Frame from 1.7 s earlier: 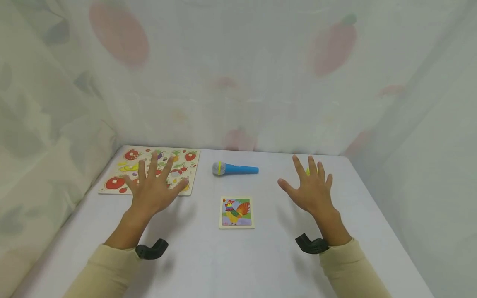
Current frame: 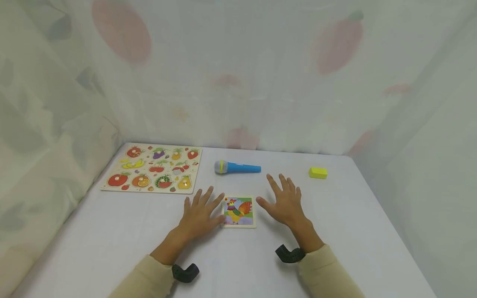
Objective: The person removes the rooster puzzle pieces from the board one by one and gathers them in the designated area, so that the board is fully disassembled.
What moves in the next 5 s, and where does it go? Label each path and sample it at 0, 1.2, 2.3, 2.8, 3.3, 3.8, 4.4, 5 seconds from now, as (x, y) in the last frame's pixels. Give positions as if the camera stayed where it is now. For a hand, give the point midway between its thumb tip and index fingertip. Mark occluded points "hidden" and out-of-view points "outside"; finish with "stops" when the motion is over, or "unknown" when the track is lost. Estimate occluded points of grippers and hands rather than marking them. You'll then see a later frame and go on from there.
left hand: (219, 206) (226, 217) stops
right hand: (257, 187) (233, 193) (223, 200) (222, 202) (222, 203) (220, 204) (221, 203) (222, 200)

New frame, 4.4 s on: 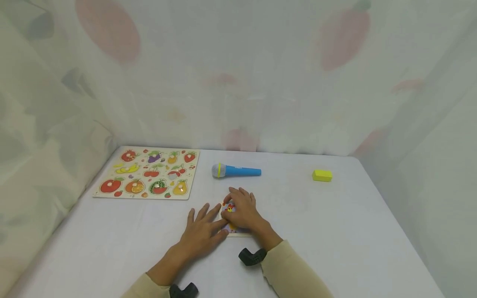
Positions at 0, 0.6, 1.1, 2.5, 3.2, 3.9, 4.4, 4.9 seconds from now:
rooster head jigsaw piece: (230, 208) (230, 208) (230, 208) (229, 206) (228, 207) (241, 198) (263, 197) (285, 201)
right hand: (218, 209) (219, 206) (222, 208) (221, 206) (224, 203) (238, 194) (260, 193) (282, 197)

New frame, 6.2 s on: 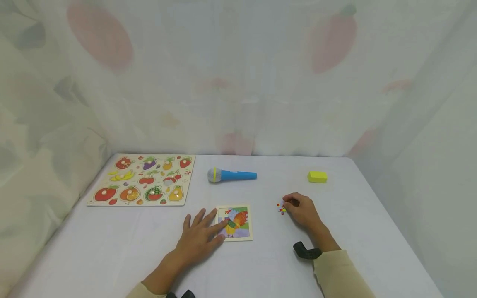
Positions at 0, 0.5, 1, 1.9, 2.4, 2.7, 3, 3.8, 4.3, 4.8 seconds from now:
right hand: (280, 203) (281, 199) (280, 190) (254, 190) (240, 192) (234, 197) (231, 203) (228, 210) (226, 213) (226, 214)

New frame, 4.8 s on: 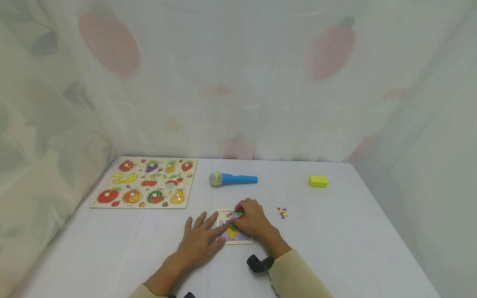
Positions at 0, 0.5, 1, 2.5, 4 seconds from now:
right hand: (227, 217) (223, 217) (222, 220) (220, 223) (221, 220)

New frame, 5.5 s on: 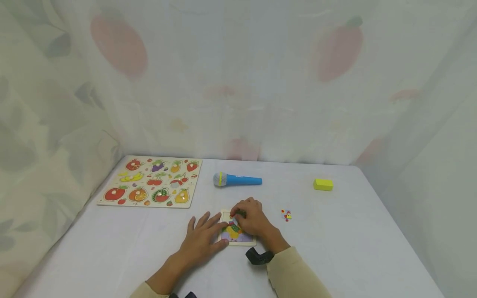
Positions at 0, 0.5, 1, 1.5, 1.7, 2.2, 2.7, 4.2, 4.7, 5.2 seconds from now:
blue and green jigsaw piece: (236, 218) (237, 218) (236, 217) (235, 217) (234, 216) (237, 212) (246, 203) (316, 208) (311, 214) (308, 214)
right hand: (228, 217) (227, 215) (227, 214) (227, 211) (226, 210) (228, 208) (239, 199) (312, 203) (308, 208) (304, 210)

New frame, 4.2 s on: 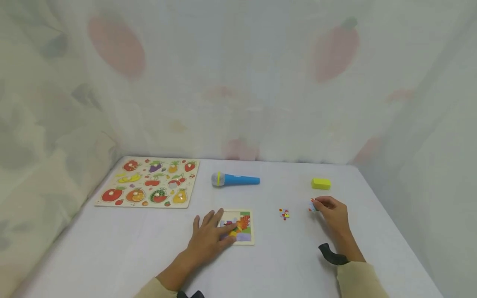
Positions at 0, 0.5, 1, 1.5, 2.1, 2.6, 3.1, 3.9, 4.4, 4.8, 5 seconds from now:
blue and green jigsaw piece: (314, 206) (309, 212) (306, 213) (300, 212) stops
right hand: (310, 201) (305, 206) (302, 208) (295, 209) (296, 212) (297, 198) (277, 190) (244, 203) (236, 212) stops

